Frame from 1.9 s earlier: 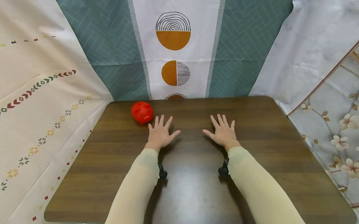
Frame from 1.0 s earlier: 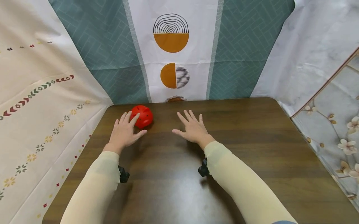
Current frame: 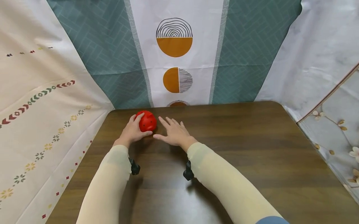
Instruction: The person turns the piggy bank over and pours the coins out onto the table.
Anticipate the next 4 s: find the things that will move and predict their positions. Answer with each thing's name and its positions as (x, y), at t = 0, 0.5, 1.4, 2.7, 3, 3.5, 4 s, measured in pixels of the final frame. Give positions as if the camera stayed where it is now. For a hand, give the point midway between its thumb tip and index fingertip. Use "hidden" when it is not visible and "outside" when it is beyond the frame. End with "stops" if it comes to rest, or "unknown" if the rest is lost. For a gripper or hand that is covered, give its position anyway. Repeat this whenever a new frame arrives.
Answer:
red piggy bank: (146, 122) (152, 126) (156, 131) (174, 139) (178, 139) (185, 140) (192, 141)
left hand: (146, 122) (150, 127) (156, 133) (174, 140) (179, 141) (185, 141) (193, 142)
right hand: (155, 126) (154, 127) (156, 134) (175, 139) (180, 140) (187, 140) (195, 140)

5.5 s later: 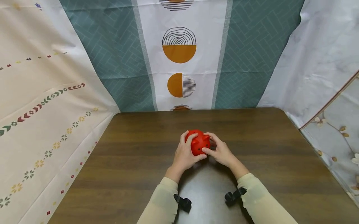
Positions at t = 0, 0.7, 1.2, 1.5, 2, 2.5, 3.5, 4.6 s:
red piggy bank: (198, 142) (198, 142) (197, 140) (195, 138) (195, 134) (197, 134) (198, 134) (201, 133)
left hand: (200, 145) (199, 143) (195, 138) (192, 134) (189, 131) (188, 130) (188, 129) (196, 134)
right hand: (201, 142) (203, 140) (202, 137) (202, 135) (201, 132) (202, 133) (204, 130) (207, 128)

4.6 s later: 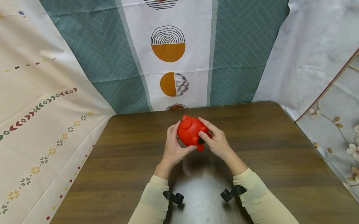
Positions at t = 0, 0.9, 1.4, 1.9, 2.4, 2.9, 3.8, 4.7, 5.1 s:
round black piggy bank plug: (201, 141) (197, 135) (195, 134) (196, 133) (196, 133) (194, 135) (195, 135) (198, 132) (198, 131)
right hand: (197, 126) (196, 127) (194, 130) (194, 134) (194, 133) (194, 136) (195, 132) stops

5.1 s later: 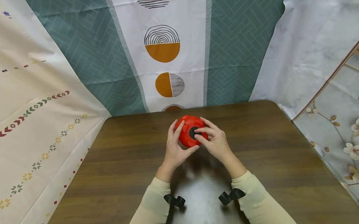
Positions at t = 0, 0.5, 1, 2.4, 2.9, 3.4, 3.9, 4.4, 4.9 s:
red piggy bank: (189, 131) (189, 131) (190, 131) (191, 134) (190, 134) (190, 135) (189, 136) (189, 137) (188, 139)
round black piggy bank plug: (194, 133) (193, 133) (194, 134) (192, 135) (193, 135) (192, 136) (191, 138) (191, 138) (190, 141)
right hand: (194, 135) (191, 135) (193, 135) (192, 136) (193, 135) (191, 136) (191, 138) (190, 140) (189, 141)

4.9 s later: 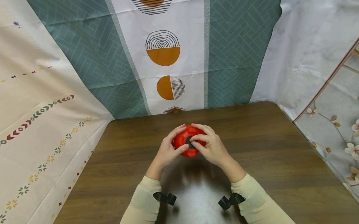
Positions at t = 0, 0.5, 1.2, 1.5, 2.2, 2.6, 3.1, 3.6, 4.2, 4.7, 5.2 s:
round black piggy bank plug: (190, 142) (191, 142) (192, 141) (192, 143) (193, 145) (193, 146) (193, 145) (194, 143) (194, 143) (195, 141) (206, 137)
right hand: (189, 143) (190, 144) (190, 142) (191, 143) (191, 145) (191, 147) (190, 145) (191, 143) (192, 143) (192, 140) (205, 138)

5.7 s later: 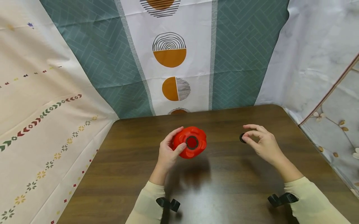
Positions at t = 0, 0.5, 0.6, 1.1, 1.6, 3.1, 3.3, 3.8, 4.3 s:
red piggy bank: (190, 142) (190, 142) (190, 142) (188, 143) (188, 143) (196, 141) (197, 140) (201, 136) (204, 135)
round black piggy bank plug: (243, 138) (253, 137) (253, 137) (257, 138) (256, 141) stops
left hand: (183, 136) (183, 136) (182, 136) (181, 137) (182, 137) (189, 135) (190, 134) (193, 133) (195, 135)
right hand: (242, 139) (251, 137) (252, 137) (256, 138) (256, 140) (220, 135) (208, 135) stops

